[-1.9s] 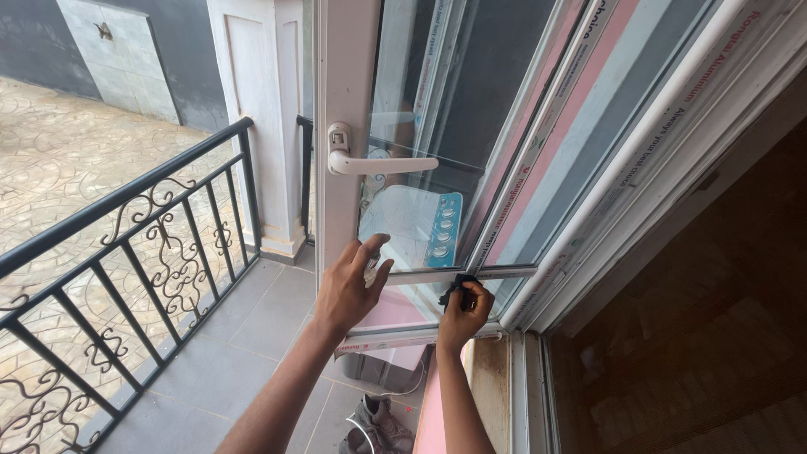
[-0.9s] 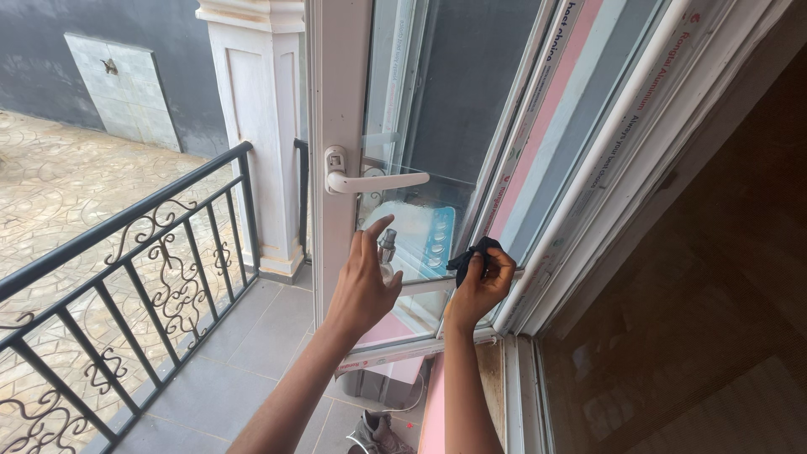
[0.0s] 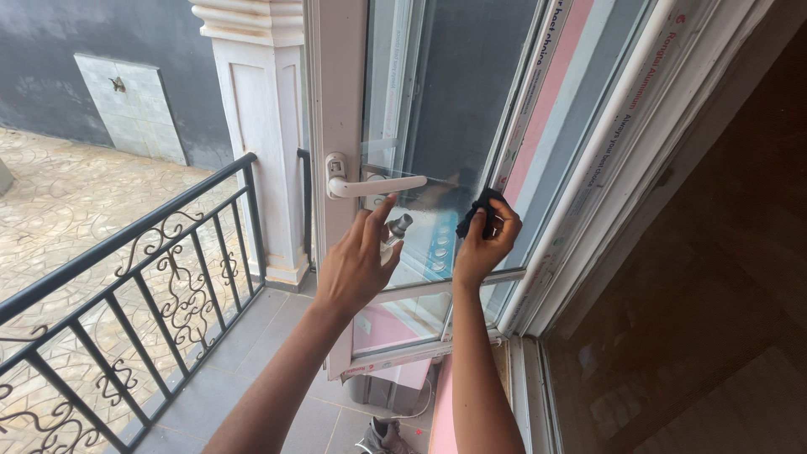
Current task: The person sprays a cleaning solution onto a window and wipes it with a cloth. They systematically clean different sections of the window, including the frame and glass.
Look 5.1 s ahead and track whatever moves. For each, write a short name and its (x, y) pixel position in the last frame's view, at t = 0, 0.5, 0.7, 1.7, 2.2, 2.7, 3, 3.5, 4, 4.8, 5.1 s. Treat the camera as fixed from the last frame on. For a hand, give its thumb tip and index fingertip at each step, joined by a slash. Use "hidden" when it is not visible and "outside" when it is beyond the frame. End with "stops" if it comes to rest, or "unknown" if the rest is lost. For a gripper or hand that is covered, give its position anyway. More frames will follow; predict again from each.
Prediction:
small clear spray bottle: (390, 240) (348, 215) (338, 220) (334, 218) (345, 224) (327, 245) (320, 221) (316, 223) (319, 228) stops
black cloth: (480, 212) (369, 227) (396, 219) (424, 236) (367, 256) (456, 194) (417, 262) (390, 187) (372, 234) (453, 121) (373, 214)
left hand: (398, 245)/(388, 196) (350, 234)/(342, 205) (337, 235)/(330, 210) (332, 232)/(327, 198) (344, 231)/(340, 204) (337, 244)/(325, 224) (339, 225)/(313, 202) (333, 223)/(308, 208) (335, 224)/(314, 211) (334, 226)/(314, 209) (333, 232)/(313, 213)
right hand: (484, 209)/(490, 200) (362, 245)/(353, 228) (397, 234)/(390, 223) (423, 248)/(416, 240) (354, 274)/(343, 265) (450, 210)/(448, 193) (412, 274)/(410, 262) (389, 209)/(381, 193) (350, 257)/(345, 240) (442, 129)/(448, 108) (368, 236)/(351, 228)

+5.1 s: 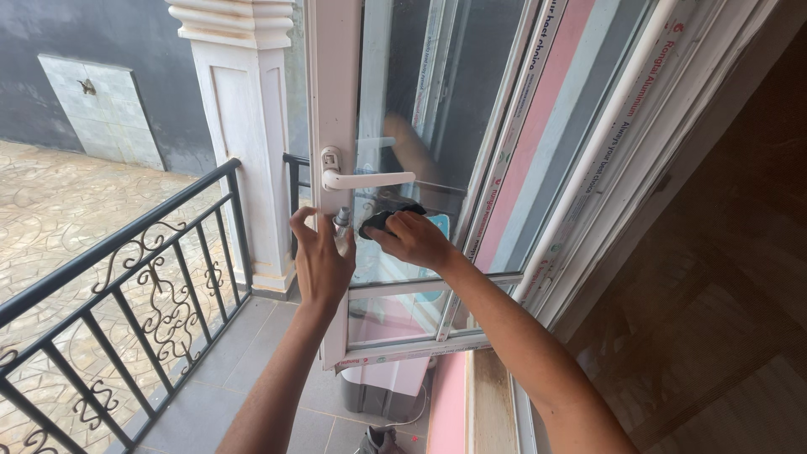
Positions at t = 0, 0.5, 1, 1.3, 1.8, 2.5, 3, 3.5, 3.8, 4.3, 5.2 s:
small clear spray bottle: (340, 232) (359, 243) (408, 224) (404, 225) (381, 229) (372, 225) (371, 225) (373, 225) (376, 221) (372, 219) (365, 205)
black cloth: (386, 218) (458, 170) (463, 216) (467, 217) (485, 170) (456, 195) (398, 243) (487, 166) (447, 231) (419, 148) (487, 71)
left hand: (349, 234)/(330, 216) (380, 249)/(351, 208) (414, 233)/(419, 183) (408, 226)/(415, 190) (386, 237)/(383, 208) (376, 230)/(372, 204) (373, 226)/(369, 204) (374, 230)/(370, 206) (376, 227)/(370, 203) (374, 229)/(368, 201) (376, 207)/(377, 153)
right hand: (381, 239)/(366, 231) (447, 180)/(450, 167) (451, 226)/(454, 212) (456, 227)/(459, 214) (478, 174)/(486, 163) (448, 209)/(447, 201) (374, 261)/(376, 260) (466, 182)/(468, 166) (433, 240)/(439, 229) (419, 171)/(408, 157) (474, 76)/(482, 58)

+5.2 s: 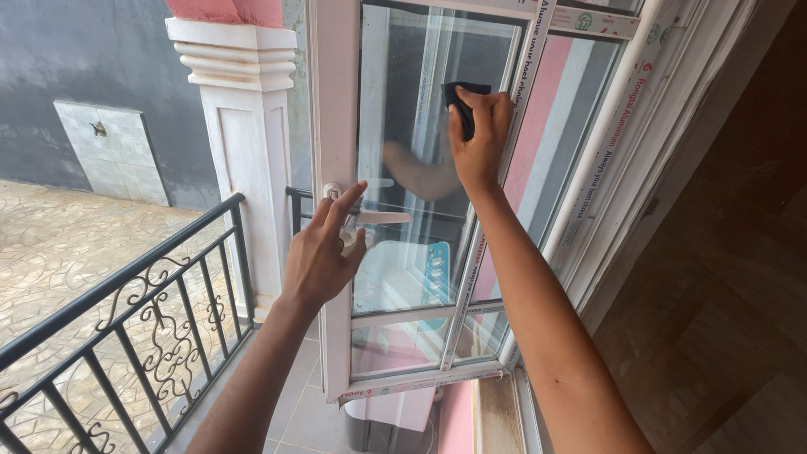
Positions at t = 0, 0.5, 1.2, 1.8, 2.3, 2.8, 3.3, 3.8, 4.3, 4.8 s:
small clear spray bottle: (349, 232) (377, 96) (367, 137) (357, 164) (352, 147) (366, 69) (358, 76) (346, 77) (346, 136) (383, 154)
black cloth: (464, 102) (463, 117) (467, 117) (395, 116) (373, 148) (393, 30) (542, 47) (394, 35) (379, 179) (497, 90)
left hand: (361, 234)/(360, 181) (384, 100)/(386, 35) (365, 152)/(378, 93) (372, 170)/(352, 143) (370, 155)/(349, 127) (383, 89)/(350, 55) (372, 94)/(347, 63) (367, 95)/(338, 74) (361, 146)/(335, 110) (404, 158)/(377, 130)
right hand: (452, 107)/(459, 91) (451, 124)/(458, 110) (455, 125)/(463, 110) (393, 138)/(393, 125) (373, 159)/(365, 154) (389, 45)/(394, 27) (533, 53)/(545, 41) (387, 52)/(394, 40) (385, 196)/(379, 189) (483, 102)/(489, 91)

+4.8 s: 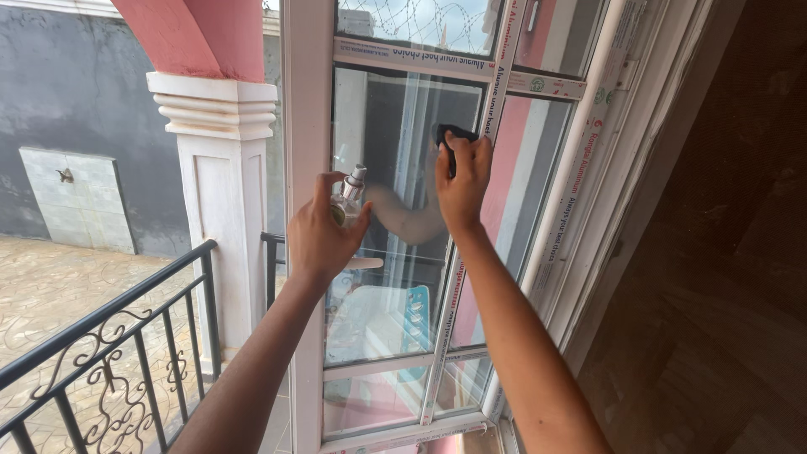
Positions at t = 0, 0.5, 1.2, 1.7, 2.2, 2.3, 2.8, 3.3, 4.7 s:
small clear spray bottle: (348, 202) (352, 192) (337, 202) (354, 209) (311, 196) (319, 215) (329, 220) (323, 241) (297, 250)
black cloth: (453, 140) (393, 260) (369, 240) (401, 273) (402, 273) (399, 270) (397, 130) (401, 172) (326, 162)
left hand: (369, 205)/(341, 180) (363, 207)/(345, 182) (344, 218)/(339, 149) (348, 226)/(366, 163) (301, 220)/(324, 164) (312, 229)/(330, 169) (336, 244)/(319, 218) (336, 255)/(316, 242) (319, 257)/(307, 245)
right hand: (441, 151)/(445, 141) (386, 272)/(384, 265) (366, 255)/(364, 252) (395, 287)/(394, 280) (396, 284)/(398, 281) (393, 282)/(397, 277) (390, 143)/(393, 133) (394, 190)/(393, 177) (326, 187)/(318, 169)

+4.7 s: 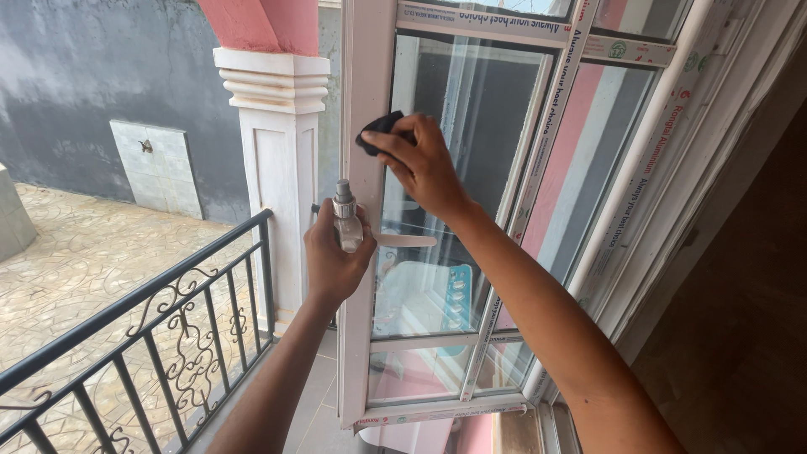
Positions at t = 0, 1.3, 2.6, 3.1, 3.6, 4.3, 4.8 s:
small clear spray bottle: (347, 222) (371, 292) (386, 273) (381, 268) stops
black cloth: (380, 132) (443, 194) (466, 229) (461, 239) (441, 247) (401, 238) (399, 283)
left hand: (368, 230)/(357, 217) (382, 297)/(375, 265) (397, 278)/(386, 249) (390, 279)/(383, 251) (385, 274)/(377, 252) (390, 265)/(374, 246) (391, 269)/(377, 249)
right hand: (378, 159)/(372, 140) (440, 212)/(428, 195) (472, 204)/(476, 204) (455, 234)/(461, 207) (442, 253)/(438, 226) (403, 252)/(385, 230) (396, 289)/(384, 270)

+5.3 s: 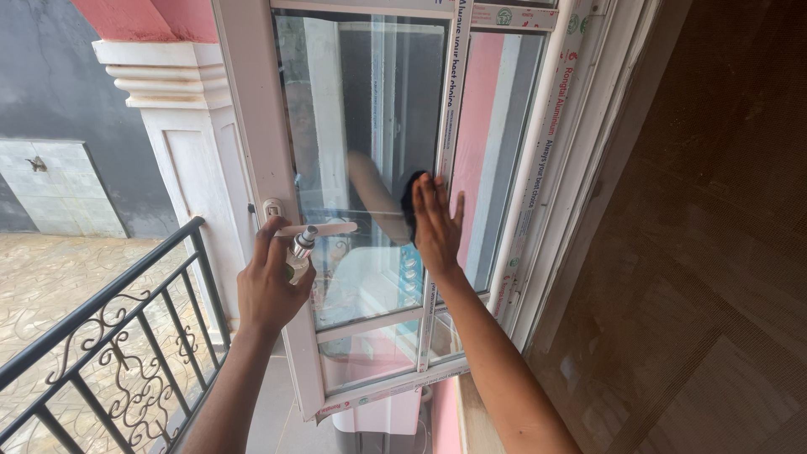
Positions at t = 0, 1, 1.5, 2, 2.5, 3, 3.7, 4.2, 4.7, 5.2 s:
small clear spray bottle: (299, 255) (480, 121) (473, 175) (469, 172) (437, 207) (430, 210) outside hidden hidden hidden
black cloth: (414, 202) (496, 195) (502, 206) (503, 217) (541, 163) (558, 79) outside outside outside outside
left hand: (306, 266)/(294, 236) (467, 138)/(501, 71) (457, 177)/(494, 142) (453, 184)/(494, 142) (437, 227)/(439, 180) (427, 234)/(423, 197) (394, 22)/outside outside outside outside
right hand: (422, 208)/(407, 186) (499, 205)/(511, 174) (505, 218)/(518, 185) (499, 227)/(516, 199) (539, 187)/(550, 146) (557, 95)/(566, 49) outside outside outside outside

